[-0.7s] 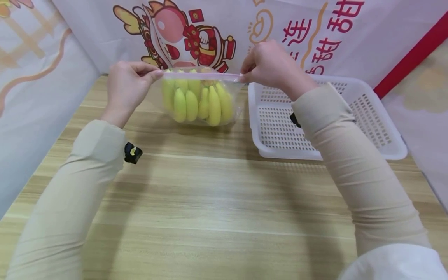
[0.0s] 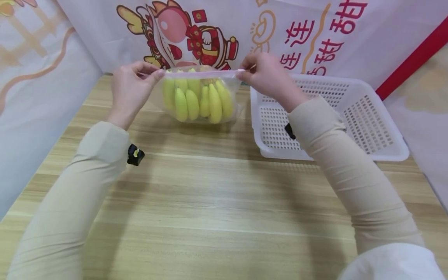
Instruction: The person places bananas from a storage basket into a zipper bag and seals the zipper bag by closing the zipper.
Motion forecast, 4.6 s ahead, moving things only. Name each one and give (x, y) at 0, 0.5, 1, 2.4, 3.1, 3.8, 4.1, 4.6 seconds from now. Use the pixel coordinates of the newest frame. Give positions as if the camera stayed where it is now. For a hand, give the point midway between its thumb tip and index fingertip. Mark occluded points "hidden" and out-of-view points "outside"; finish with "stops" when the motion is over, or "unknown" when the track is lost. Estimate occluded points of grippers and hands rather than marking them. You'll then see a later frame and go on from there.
clear zipper bag of bananas: (198, 96) (197, 98) (198, 101) (194, 98) (193, 101) (190, 101) (190, 100) (184, 99)
left hand: (160, 71) (161, 71) (163, 75) (164, 89) (166, 99) (159, 101) (162, 101) (156, 99)
right hand: (234, 76) (227, 76) (221, 74) (210, 94) (206, 107) (205, 105) (202, 108) (195, 106)

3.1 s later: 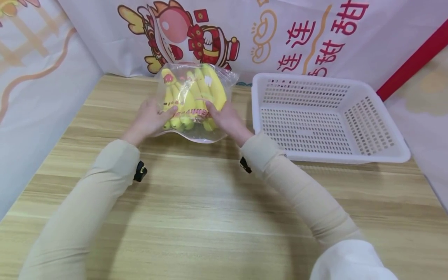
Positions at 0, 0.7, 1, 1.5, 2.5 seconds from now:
clear zipper bag of bananas: (194, 101) (191, 101) (191, 100) (185, 99) hidden
left hand: (167, 99) (160, 101) (163, 101) (156, 99) unknown
right hand: (207, 107) (206, 106) (203, 108) (196, 106) unknown

